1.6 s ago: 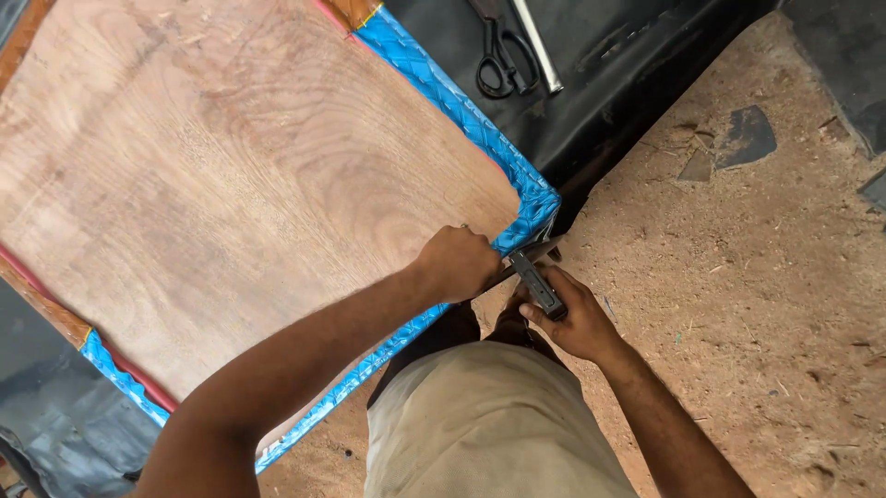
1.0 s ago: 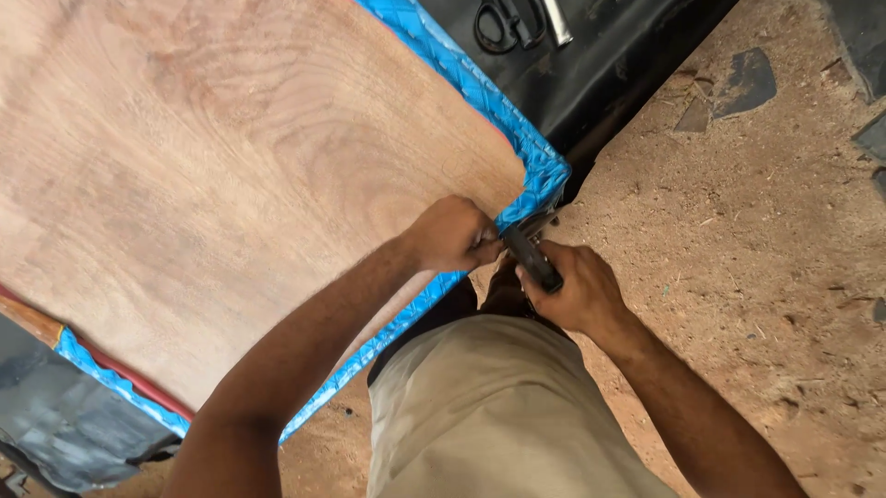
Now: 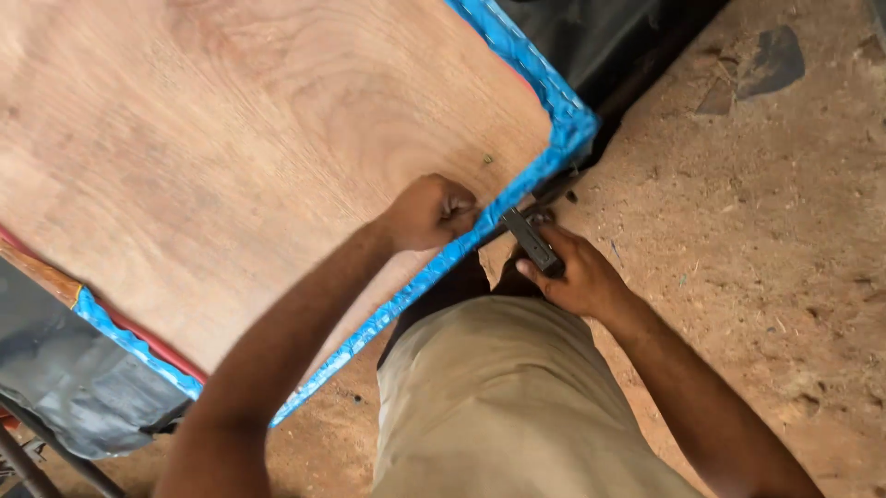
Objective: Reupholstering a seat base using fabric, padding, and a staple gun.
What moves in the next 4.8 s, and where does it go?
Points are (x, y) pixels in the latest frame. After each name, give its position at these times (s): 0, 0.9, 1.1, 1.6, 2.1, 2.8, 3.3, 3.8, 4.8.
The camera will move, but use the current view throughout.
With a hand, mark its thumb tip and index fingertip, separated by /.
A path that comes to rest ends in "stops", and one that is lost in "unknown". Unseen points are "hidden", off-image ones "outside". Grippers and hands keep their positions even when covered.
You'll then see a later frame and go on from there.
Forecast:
black and red staple gun: (532, 242) (523, 209) (551, 251) (527, 280) (520, 273) (511, 270) (498, 268) (518, 252) (480, 275)
plywood seat base with blue and brown fabric: (263, 118) (223, 139) (236, 128) (281, 119) (285, 130) (273, 109) (278, 124) (266, 131) (267, 171)
left hand: (469, 219)/(450, 221) (458, 248)/(456, 227) (457, 229)/(451, 228) (477, 251)/(454, 252) (482, 274)/(459, 254) (470, 243)/(434, 245) (467, 254)/(442, 246) (473, 250)/(451, 243) (451, 272)/(428, 259)
right hand: (512, 269)/(520, 248) (512, 233)/(530, 230) (522, 268)/(533, 254) (512, 297)/(521, 264) (505, 297)/(516, 266) (499, 296)/(507, 262) (485, 287)/(505, 268) (499, 276)/(512, 249) (469, 295)/(484, 277)

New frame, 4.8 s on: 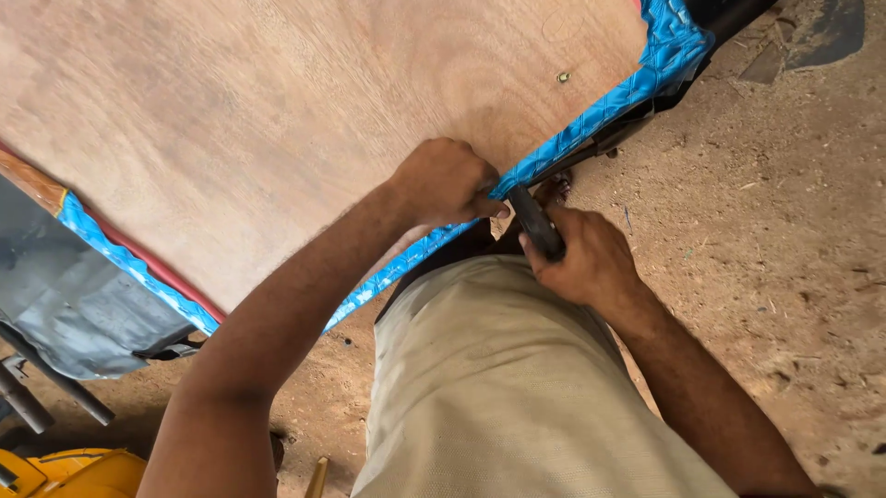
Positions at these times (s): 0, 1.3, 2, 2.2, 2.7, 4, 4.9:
black and red staple gun: (536, 224) (583, 141) (693, 28) outside outside outside hidden
plywood seat base with blue and brown fabric: (298, 69) (205, 1) stops
left hand: (504, 217)/(477, 199) (522, 198)/(565, 155) (691, 100)/(685, 67) (724, 62)/(718, 27) (731, 42)/(720, 11) (704, 72)/(700, 22) (689, 94)/(675, 42)
right hand: (521, 246)/(539, 227) (676, 111)/(674, 88) outside outside outside (805, 33)/outside unknown

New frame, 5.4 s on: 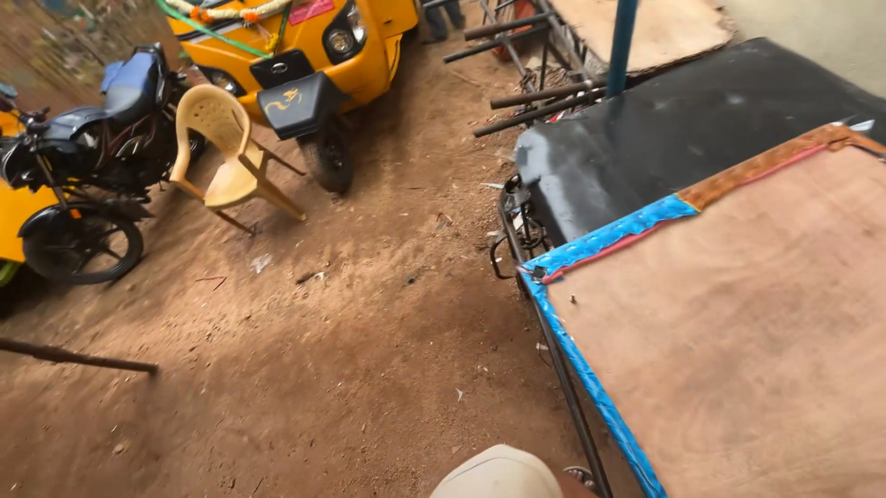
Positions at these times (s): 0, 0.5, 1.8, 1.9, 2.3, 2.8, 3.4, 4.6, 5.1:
plywood seat base with blue and brown fabric: (775, 346) (775, 346) (772, 365) (763, 372) (791, 381) (787, 394) (763, 391) (749, 376) (793, 376)

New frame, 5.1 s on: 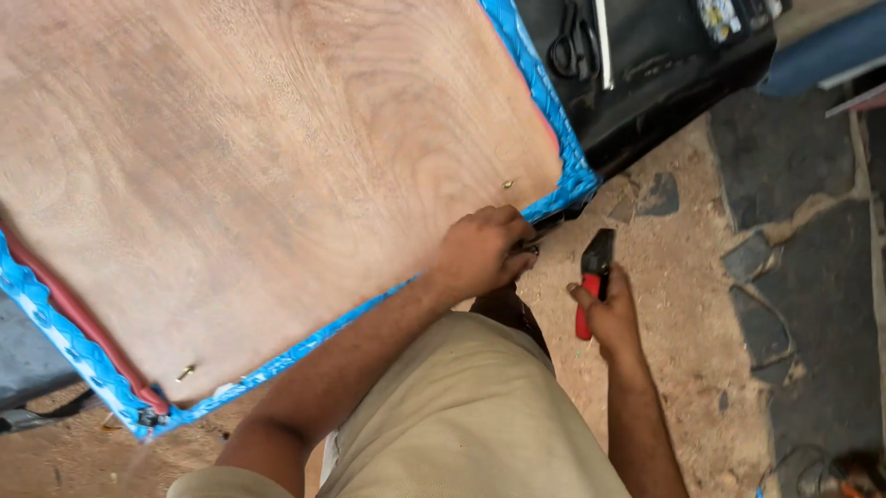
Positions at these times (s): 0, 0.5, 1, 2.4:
black and red staple gun: (594, 277) (649, 94) stops
plywood seat base with blue and brown fabric: (263, 131) (287, 146) (328, 157) (144, 95)
left hand: (532, 262)/(526, 242) (590, 195)/(582, 197) (570, 219)/(570, 187) (505, 201)/(481, 195)
right hand: (568, 285)/(588, 264) (619, 182)/(624, 127) (585, 192)/(587, 190) (541, 160)/(545, 154)

